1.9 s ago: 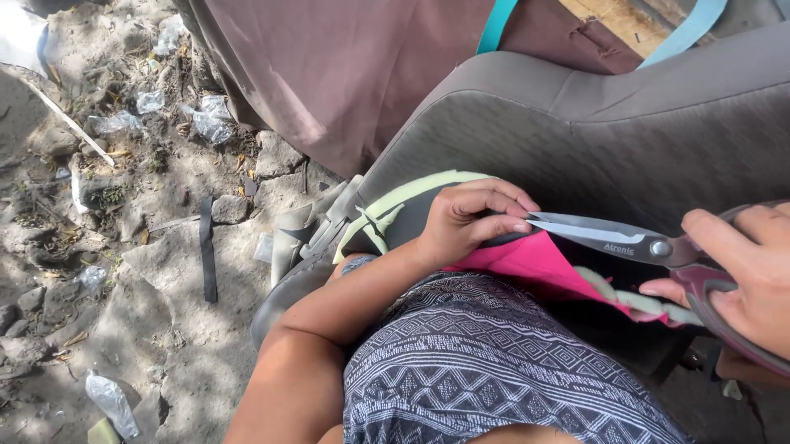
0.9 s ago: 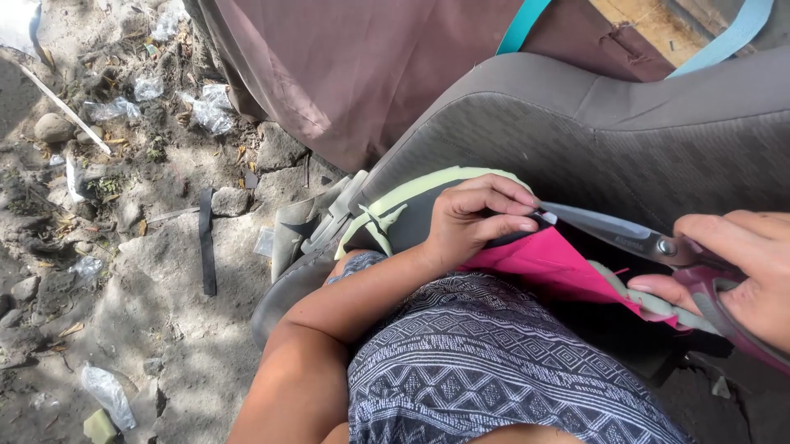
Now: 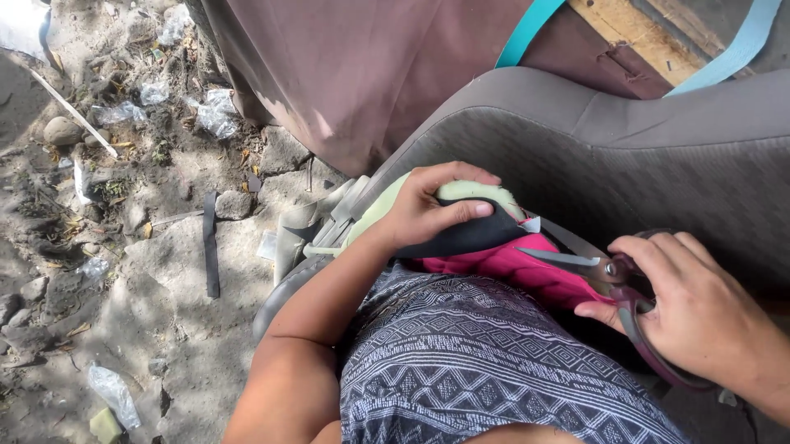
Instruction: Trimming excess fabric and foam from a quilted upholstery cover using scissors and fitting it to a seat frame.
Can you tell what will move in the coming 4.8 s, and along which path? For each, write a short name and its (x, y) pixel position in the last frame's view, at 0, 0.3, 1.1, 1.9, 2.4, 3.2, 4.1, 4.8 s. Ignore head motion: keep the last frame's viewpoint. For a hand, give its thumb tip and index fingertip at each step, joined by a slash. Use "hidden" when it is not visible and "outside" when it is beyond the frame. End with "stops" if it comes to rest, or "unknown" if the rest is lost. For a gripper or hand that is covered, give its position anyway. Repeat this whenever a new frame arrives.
large scissors with maroon handles: (611, 269) (600, 257) (627, 217) (768, 364) (777, 361) (735, 314) (762, 322) (763, 320)
pink and black quilted seat cover: (525, 266) (526, 270) (540, 252) (574, 240) (576, 246) (568, 251) (549, 237) (552, 239)
left hand: (487, 209)/(493, 182) (495, 210)/(499, 184) (480, 235)/(478, 163) (554, 137)/(524, 126) (522, 139)/(517, 140) (507, 127)/(502, 134) (551, 140)/(536, 141) (554, 148)/(534, 145)
right hand: (582, 317)/(615, 254) (566, 311)/(605, 242) (601, 241)/(627, 203) (717, 310)/(784, 332) (729, 336)/(778, 339) (692, 291)/(739, 294) (713, 290)/(753, 295) (717, 281)/(758, 296)

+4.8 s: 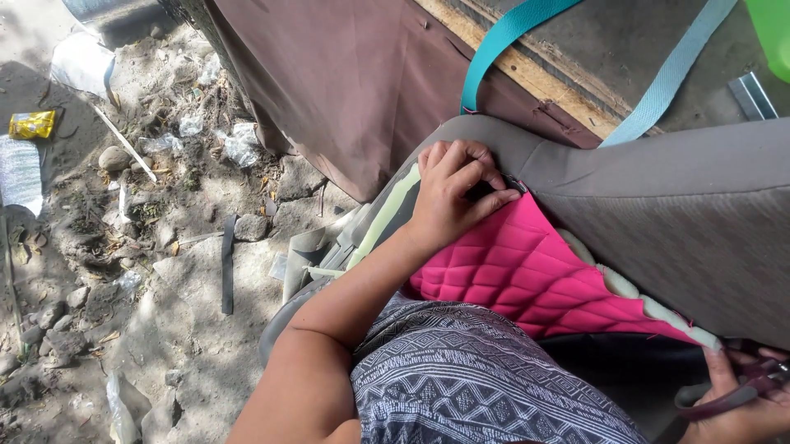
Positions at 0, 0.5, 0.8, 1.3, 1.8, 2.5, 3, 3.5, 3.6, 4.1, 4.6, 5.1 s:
large scissors with maroon handles: (765, 376) (758, 370) (757, 373) outside (666, 333) (542, 294) (621, 280) outside (732, 441) (710, 395) (716, 386) (697, 357)
pink and black quilted seat cover: (531, 277) (539, 277) (534, 274) (511, 275) (463, 291) (444, 320) (465, 293) (510, 271) (501, 271) (514, 279) (534, 285) (508, 278)
left hand: (517, 192)/(499, 188) (514, 226)/(510, 195) (488, 197)/(505, 181) (473, 203)/(494, 184) (464, 237)/(444, 225) (446, 288)/(440, 177) (466, 239)/(453, 147) (499, 181)/(478, 133) (494, 181)/(472, 136) (485, 189)/(493, 191) (496, 220)/(474, 179) (488, 219)/(468, 182)
right hand: (714, 329)/(759, 348) (705, 327)/(748, 346) (702, 332)/(748, 347) (746, 403)/(760, 413) (631, 381)/(685, 305) (521, 357)/(553, 290) (585, 319)/(623, 274) (733, 399)/(770, 407) (704, 381)/(789, 418) (661, 345)/(719, 377) (675, 342)/(733, 370) (656, 330)/(729, 342)

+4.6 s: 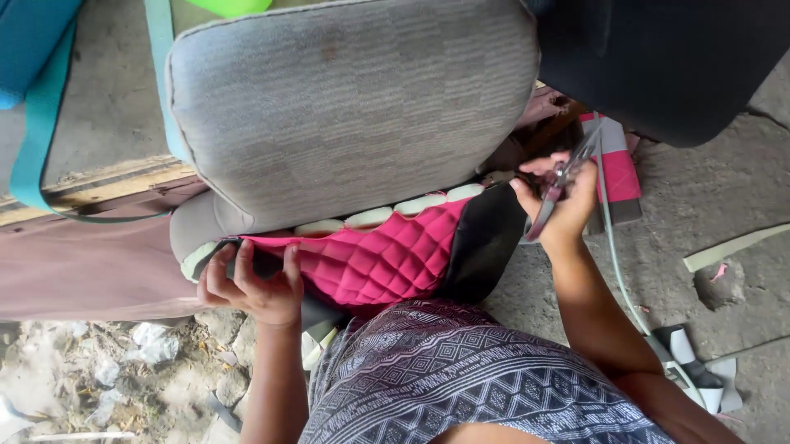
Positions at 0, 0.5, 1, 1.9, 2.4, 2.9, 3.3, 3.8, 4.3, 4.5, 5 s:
large scissors with maroon handles: (559, 179) (540, 165) (551, 151) (545, 167) (533, 177) (536, 171) (536, 165) (547, 158) (555, 151) (555, 153) (539, 170)
left hand: (298, 249)/(248, 243) (300, 249)/(251, 247) (290, 249)/(257, 241) (344, 233)/(254, 241) (337, 238)/(256, 245) (330, 240)/(254, 248) (329, 241)/(256, 248) (334, 241)/(261, 244) (321, 232)/(272, 235) (315, 223)/(264, 237) (299, 232)/(294, 230)
right hand: (512, 177)/(555, 157) (504, 175)/(544, 136) (503, 161)/(531, 159) (509, 176)/(547, 143) (497, 189)/(532, 162) (497, 184)/(531, 155) (496, 184)/(527, 153) (509, 175)/(536, 142) (515, 170)/(538, 135) (517, 170)/(538, 134) (501, 179)/(537, 145)

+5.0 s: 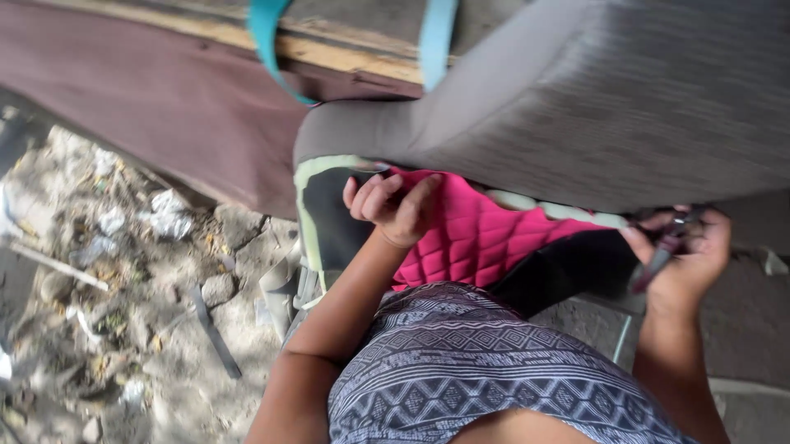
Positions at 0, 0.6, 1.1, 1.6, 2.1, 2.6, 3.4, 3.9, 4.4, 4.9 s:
large scissors with maroon handles: (673, 237) (667, 234) (678, 230) (697, 227) (699, 228) (695, 233) (704, 225) (702, 214) (681, 212) (670, 213)
left hand: (436, 184)/(430, 179) (467, 204)/(421, 180) (402, 197)/(406, 189) (405, 173)/(398, 167) (372, 193)/(307, 181) (352, 199)/(325, 200) (345, 190)/(342, 168) (397, 184)/(346, 164) (408, 170)/(355, 176) (458, 185)/(389, 163)
right hand: (624, 228)/(685, 213) (617, 223)/(669, 215) (631, 211)/(685, 209) (647, 211)/(695, 198) (654, 201)/(678, 212) (653, 199)/(668, 215) (657, 202)/(681, 196) (648, 201)/(694, 190) (630, 207)/(682, 189) (622, 210)/(673, 190)

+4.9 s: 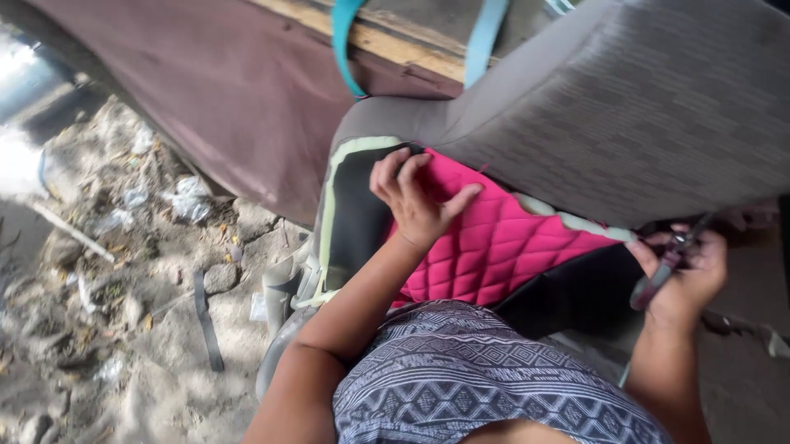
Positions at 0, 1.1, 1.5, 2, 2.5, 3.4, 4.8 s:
large scissors with maroon handles: (675, 250) (591, 241) (555, 250) (530, 254) (519, 246) (513, 244) (537, 229)
pink and black quilted seat cover: (484, 241) (464, 233) (434, 249) (424, 264) (423, 262) (423, 268) (432, 252)
left hand: (482, 188)/(422, 158) (460, 176)/(372, 130) (428, 211)/(396, 204) (419, 240)/(416, 228) (425, 240)/(408, 229) (426, 238)/(425, 226) (432, 217)/(420, 207)
right hand: (630, 243)/(679, 229) (581, 279)/(608, 226) (545, 298)/(570, 232) (527, 316)/(542, 236) (511, 308)/(534, 235) (508, 318)/(523, 227) (519, 271)/(544, 218)

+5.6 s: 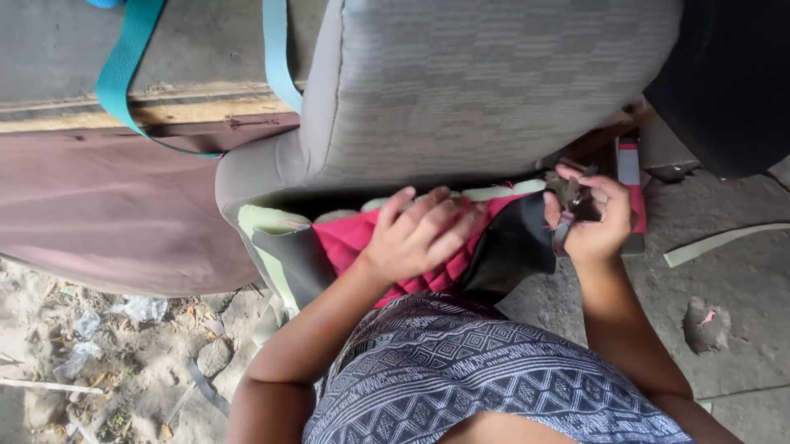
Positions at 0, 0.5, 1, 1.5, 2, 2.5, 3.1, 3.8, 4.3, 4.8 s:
large scissors with maroon handles: (569, 210) (567, 218) (571, 188) (577, 183) (581, 179) (593, 174) (602, 164) (603, 163) (575, 187) (578, 176)
pink and black quilted seat cover: (401, 253) (402, 255) (402, 260) (412, 260) (406, 257) (405, 244) (400, 236) (402, 238) (401, 243) (397, 245)
left hand: (465, 225)/(472, 215) (445, 202)/(452, 195) (441, 209)/(460, 192) (441, 209)/(459, 191) (436, 209)/(457, 190) (316, 217)/(271, 215) (303, 199)/(257, 204) (302, 197)/(242, 185) (293, 196)/(229, 181) (289, 194)/(228, 178)
right hand: (537, 200)/(584, 182) (511, 231)/(580, 187) (536, 187)/(581, 172) (539, 185)/(585, 164) (544, 183)/(588, 161) (560, 174)/(602, 142) (566, 167)/(581, 166) (565, 168)/(580, 169) (546, 186)/(586, 154) (544, 177)/(584, 154)

